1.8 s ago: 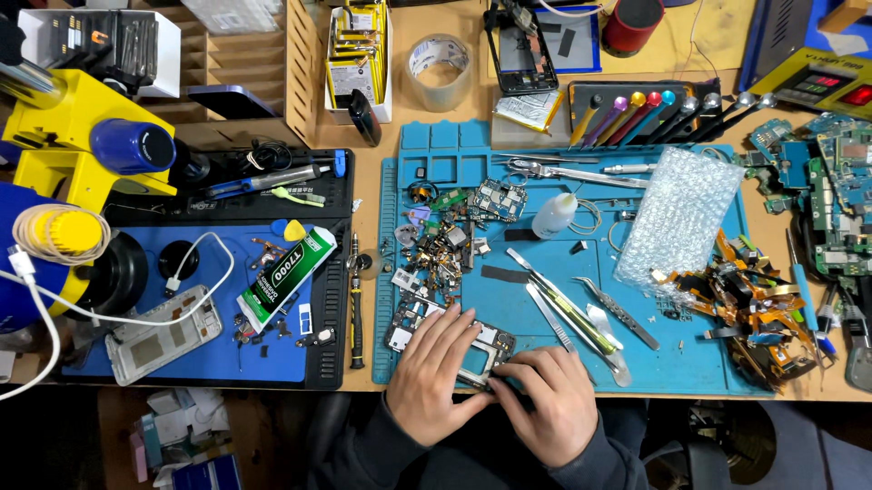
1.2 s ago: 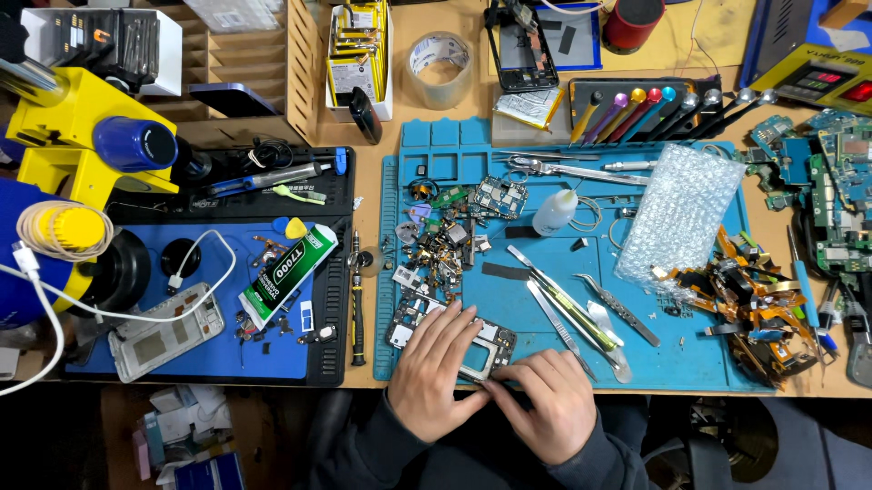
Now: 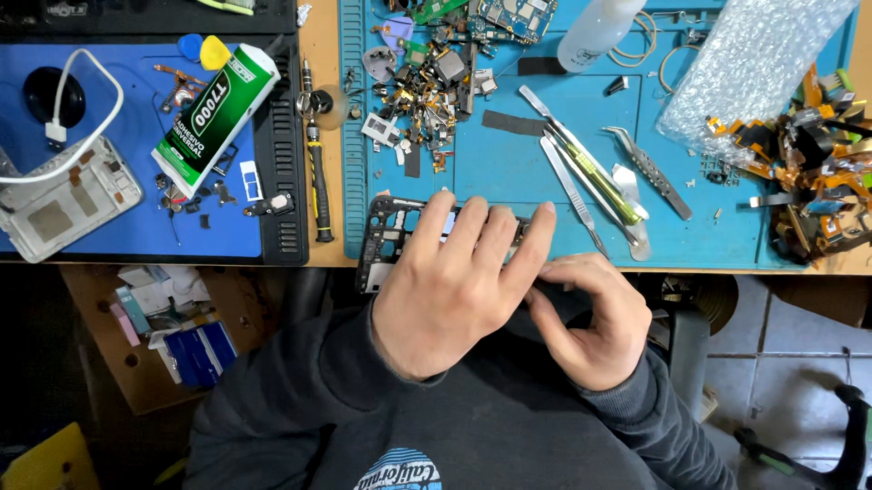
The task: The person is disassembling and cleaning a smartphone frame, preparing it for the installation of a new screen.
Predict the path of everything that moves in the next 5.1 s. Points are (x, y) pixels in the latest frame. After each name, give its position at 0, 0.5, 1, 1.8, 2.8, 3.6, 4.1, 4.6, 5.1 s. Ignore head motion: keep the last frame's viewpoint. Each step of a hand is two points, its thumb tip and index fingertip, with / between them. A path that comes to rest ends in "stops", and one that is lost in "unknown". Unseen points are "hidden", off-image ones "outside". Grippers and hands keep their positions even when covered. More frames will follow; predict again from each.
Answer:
smartphone mid-frame: (447, 250) (458, 285) (470, 249) (449, 261) (464, 245) (503, 172) stops
left hand: (524, 232)/(545, 209) (530, 371)/(524, 273) (408, 175)/(527, 179) (402, 180)/(482, 157) (413, 168)/(473, 148) unknown
right hand: (532, 287)/(547, 274) (541, 323)/(533, 316) (579, 247)/(589, 233) (560, 217)/(567, 213) (502, 264)/(535, 184) unknown

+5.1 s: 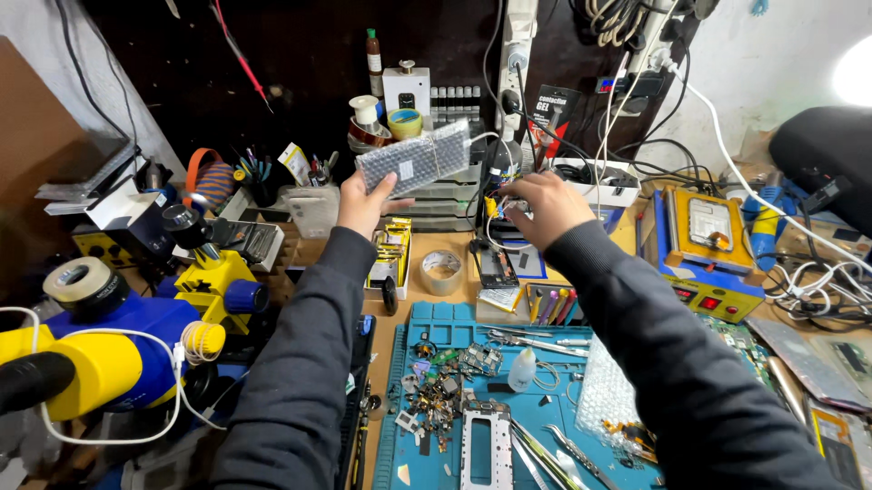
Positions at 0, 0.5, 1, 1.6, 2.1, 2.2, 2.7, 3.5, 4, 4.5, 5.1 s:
phone screen in bubble-wrap sleeve: (414, 159) (416, 166) (394, 147) (400, 145) (398, 144) (397, 145) (396, 145) (380, 150) (385, 143) (384, 143) (395, 144)
left hand: (392, 171)/(382, 157) (389, 168)/(385, 155) (388, 135)/(389, 136) (390, 134)/(403, 107) (375, 128)/(398, 102) (369, 125)/(398, 101) (373, 128)/(393, 106) (352, 126)/(365, 109) (365, 124)/(374, 102) (364, 124)/(371, 102) (417, 156)/(405, 147)
right hand: (512, 212)/(507, 196) (475, 175)/(482, 169) (448, 177)/(461, 162) (447, 172)/(455, 175) (452, 181)/(457, 188) (440, 183)/(450, 183) (444, 183)/(456, 186) (456, 189)/(459, 180) (455, 186)/(461, 188) (453, 191)/(461, 189) (462, 182)/(461, 179)

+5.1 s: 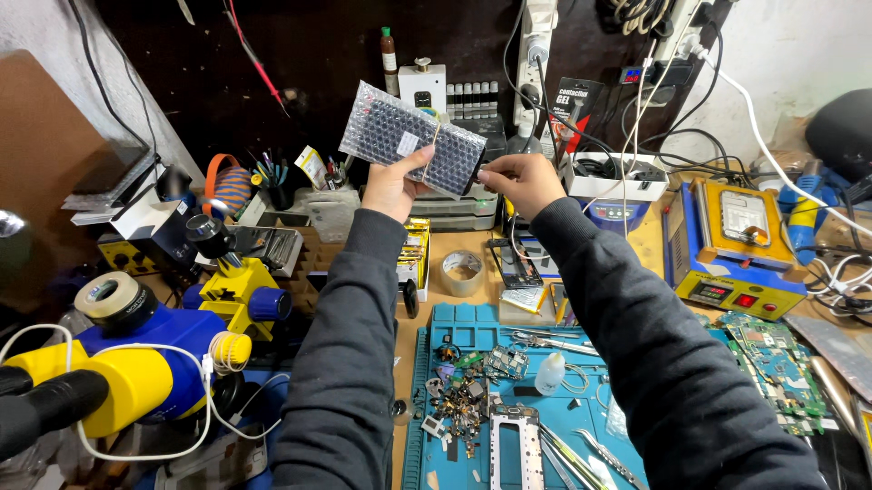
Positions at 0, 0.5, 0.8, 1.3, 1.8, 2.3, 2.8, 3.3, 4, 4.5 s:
phone screen in bubble-wrap sleeve: (413, 140) (407, 143) (363, 137) (414, 155) (457, 142) (460, 139) (464, 135) hidden hidden hidden
left hand: (435, 152)/(421, 143) (429, 156)/(415, 144) (379, 143)/(377, 142) (424, 150)/(419, 157) (471, 133)/(464, 148) (479, 137)/(492, 151) (485, 150)/(493, 149) (548, 287)/(540, 291) outside outside
right hand: (481, 178)/(480, 175) (480, 181)/(476, 178) (505, 189)/(504, 183) (508, 229)/(503, 208) (529, 281)/(512, 250) (656, 385)/(640, 337) (741, 488)/(704, 430) outside outside outside/(537, 483)

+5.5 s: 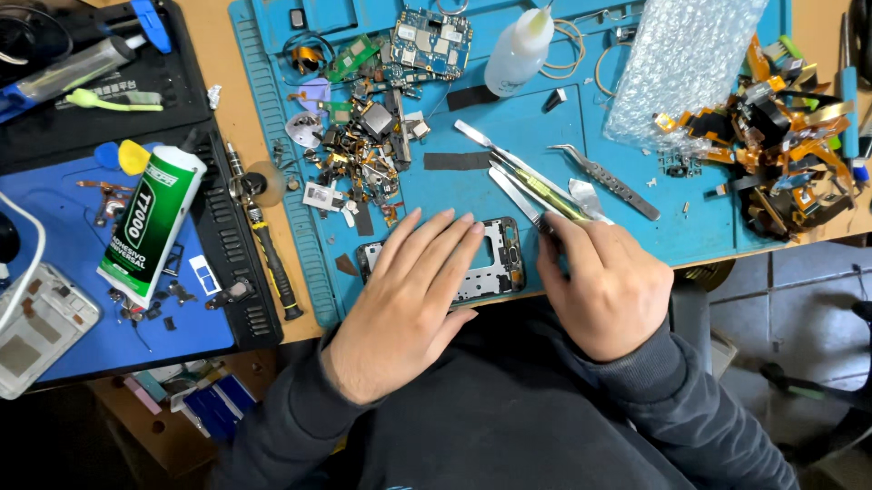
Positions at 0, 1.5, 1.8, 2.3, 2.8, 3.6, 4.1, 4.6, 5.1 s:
silver scalpel: (529, 208) (635, 303) (624, 303) (621, 302) (590, 319) (585, 317) (574, 310) stops
left hand: (478, 310)/(483, 231) (508, 282)/(495, 244) (504, 286)/(496, 244) (503, 283)/(496, 244) (502, 289)/(499, 242) (500, 285)/(505, 238) (515, 290)/(505, 230) stops
right hand: (547, 226)/(551, 217) (601, 291)/(617, 305) (587, 292)/(604, 306) (585, 291)/(603, 305) (565, 316)/(583, 330) (563, 313)/(589, 330) (570, 312)/(575, 306) (573, 315)/(582, 309) (563, 305)/(578, 300)

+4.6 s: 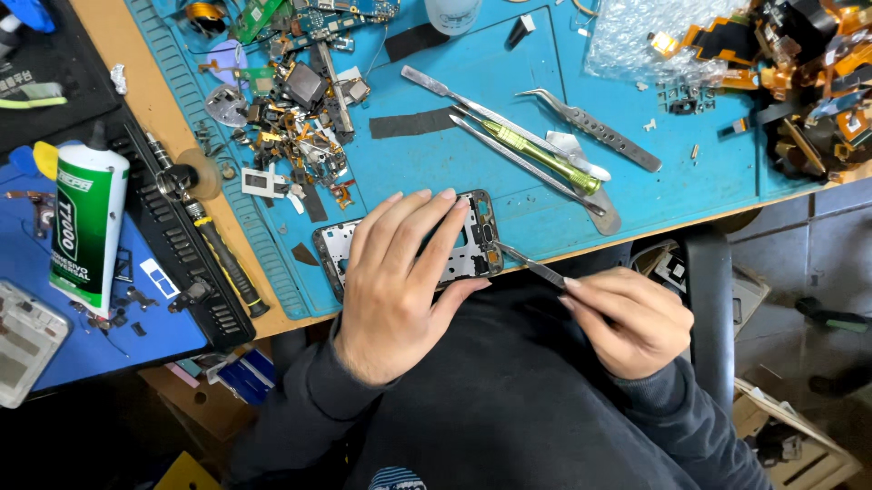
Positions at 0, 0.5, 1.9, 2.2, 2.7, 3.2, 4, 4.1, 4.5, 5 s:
silver scalpel: (572, 286) (571, 284) (575, 285) (573, 279) (572, 279) (575, 266) (578, 256) stops
right hand: (563, 289)/(572, 283) (551, 278)/(567, 273) (561, 282)/(572, 271) (562, 276)/(574, 267) (561, 269)/(574, 272) (567, 259)/(572, 261) (571, 261)/(577, 244) stops

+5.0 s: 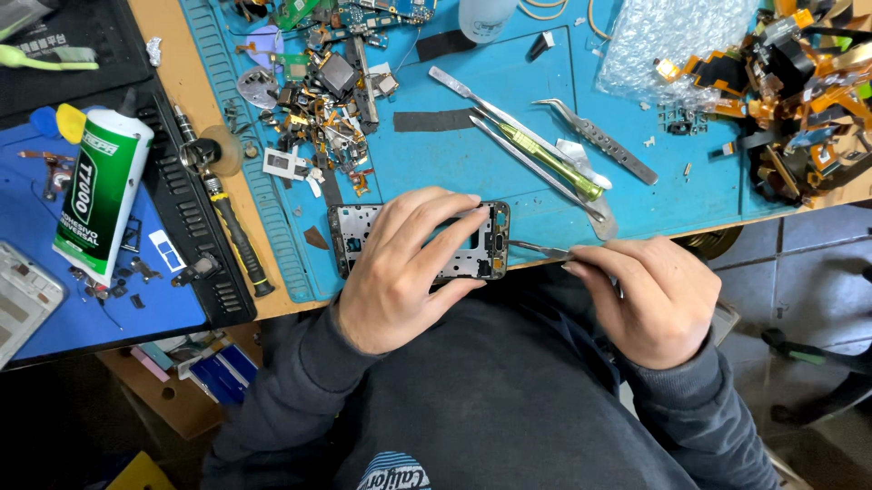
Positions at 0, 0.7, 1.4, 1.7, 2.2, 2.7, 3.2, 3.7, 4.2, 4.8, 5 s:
smartphone mid-frame: (420, 241) (387, 252) (357, 300) (430, 304) (435, 308) (424, 306) (386, 299) (400, 302) (396, 302) (384, 302) (385, 318)
silver scalpel: (580, 257) (554, 218) (475, 207) (478, 203) (478, 203) (478, 203) (478, 203) (480, 202) (481, 206) (479, 210) (481, 204)
left hand: (486, 280)/(482, 212) (471, 294)/(452, 239) (279, 294)/(355, 184) (378, 320)/(435, 198) (377, 284)/(443, 200) (359, 246)/(446, 190) (307, 238)/(408, 188) (326, 246)/(425, 193) (326, 249)/(417, 193) (319, 268)/(388, 181) (325, 337)/(333, 179)
right hand: (571, 260)/(579, 246) (564, 232)/(566, 212) (476, 244)/(489, 212) (460, 244)/(482, 217) (499, 225)/(505, 226) (537, 211)/(536, 199) (526, 213)/(533, 205) (521, 209)/(527, 205) (521, 208)/(526, 203) (519, 212)/(522, 205) (535, 201)/(544, 190)

